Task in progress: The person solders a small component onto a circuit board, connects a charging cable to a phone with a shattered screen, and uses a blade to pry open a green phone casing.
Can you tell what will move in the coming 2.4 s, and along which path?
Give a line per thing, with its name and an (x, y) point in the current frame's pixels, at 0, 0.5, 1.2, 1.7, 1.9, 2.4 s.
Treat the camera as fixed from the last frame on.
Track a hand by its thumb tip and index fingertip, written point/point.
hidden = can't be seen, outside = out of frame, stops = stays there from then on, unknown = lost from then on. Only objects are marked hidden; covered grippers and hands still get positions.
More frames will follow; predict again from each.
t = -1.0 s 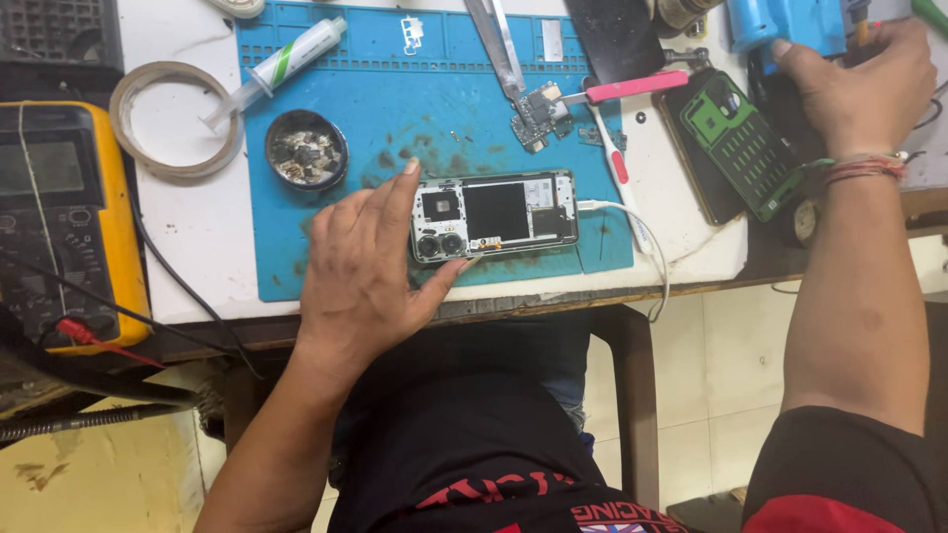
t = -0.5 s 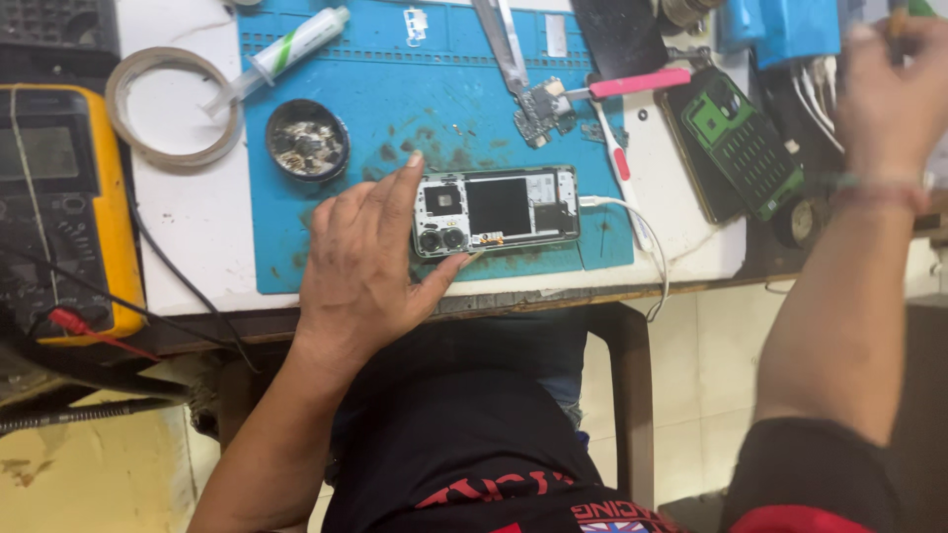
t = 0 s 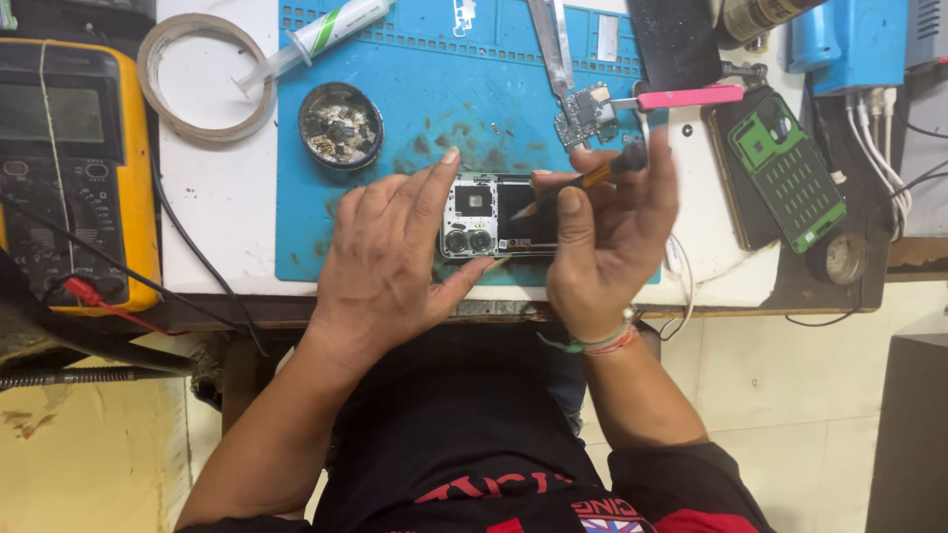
orange-handled precision screwdriver: (590, 178) (565, 186) (532, 203) (523, 195) stops
right hand: (567, 196)/(664, 138) (544, 202)/(601, 163) (516, 210)/(540, 198) (530, 205)/(543, 177) (527, 201)/(534, 168) (533, 191)/(542, 159)

